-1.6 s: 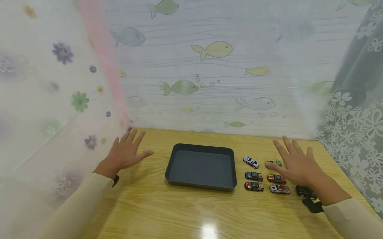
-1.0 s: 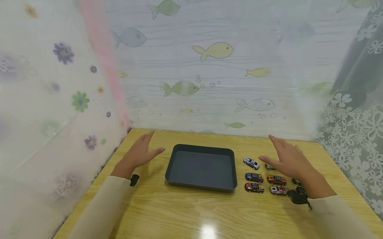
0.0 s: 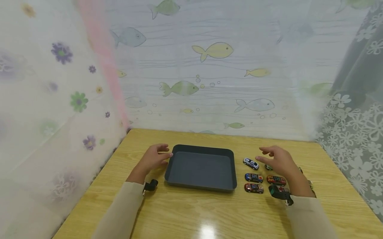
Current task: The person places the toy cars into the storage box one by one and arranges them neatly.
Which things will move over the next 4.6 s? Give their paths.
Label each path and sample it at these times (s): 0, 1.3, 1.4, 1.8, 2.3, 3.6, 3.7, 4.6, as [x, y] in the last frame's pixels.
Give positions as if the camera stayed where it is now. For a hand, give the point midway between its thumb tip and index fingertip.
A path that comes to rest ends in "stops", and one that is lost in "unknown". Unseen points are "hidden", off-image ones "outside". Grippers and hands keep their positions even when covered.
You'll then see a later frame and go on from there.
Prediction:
white and blue toy car: [251, 163] [251, 163] [251, 163] [250, 162] [248, 158] [225, 150] [223, 150] [206, 154]
right hand: [255, 153] [249, 163] [250, 163] [249, 163] [247, 158] [225, 150] [223, 150] [206, 154]

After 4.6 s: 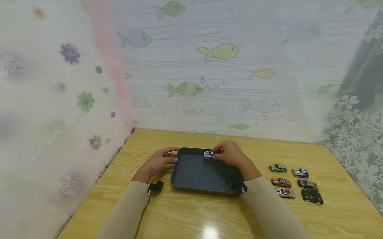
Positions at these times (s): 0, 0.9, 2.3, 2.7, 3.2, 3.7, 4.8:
white and blue toy car: [210, 155] [197, 157] [190, 159] stops
right hand: [210, 155] [196, 157] [190, 158] [189, 158] [190, 157] [202, 155] [245, 166]

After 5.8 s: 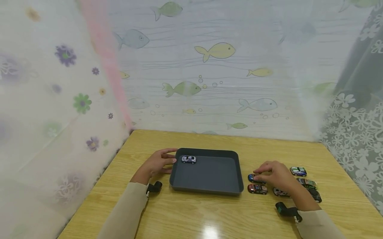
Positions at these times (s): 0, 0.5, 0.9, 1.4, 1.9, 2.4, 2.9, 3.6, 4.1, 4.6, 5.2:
blue and black toy car: [257, 179] [257, 179] [257, 178] [257, 178] [256, 176] [251, 165] [239, 161] [222, 160] [212, 161] [201, 163] [193, 165]
right hand: [252, 176] [252, 177] [252, 178] [251, 178] [251, 175] [246, 167] [235, 163] [218, 160] [209, 160] [198, 163] [190, 164]

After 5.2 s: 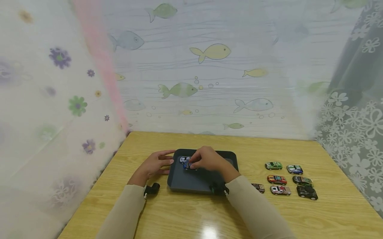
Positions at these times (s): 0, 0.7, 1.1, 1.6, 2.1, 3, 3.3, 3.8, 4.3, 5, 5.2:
right hand: [188, 165] [184, 167] [187, 167] [185, 169] [184, 169] [203, 163] [220, 165] [246, 173] [253, 186] stops

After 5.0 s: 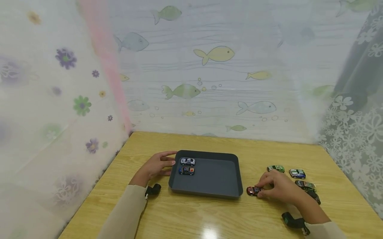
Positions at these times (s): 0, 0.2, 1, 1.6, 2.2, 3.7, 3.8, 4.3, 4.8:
red and black toy car: [256, 191] [256, 191] [255, 191] [256, 188] [256, 181] [226, 174] [223, 173] [212, 174] [203, 175]
right hand: [255, 192] [254, 192] [254, 191] [254, 189] [254, 182] [225, 175] [223, 175] [212, 175] [202, 176]

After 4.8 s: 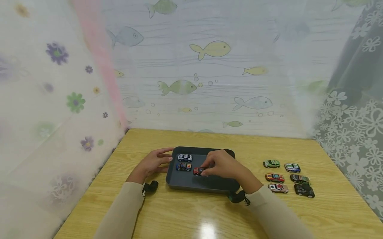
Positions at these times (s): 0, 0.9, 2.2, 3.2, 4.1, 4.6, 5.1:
red and black toy car: [200, 171] [185, 172] [181, 176] stops
right hand: [200, 172] [184, 172] [180, 176] [183, 174] [215, 161] [237, 150] [260, 149]

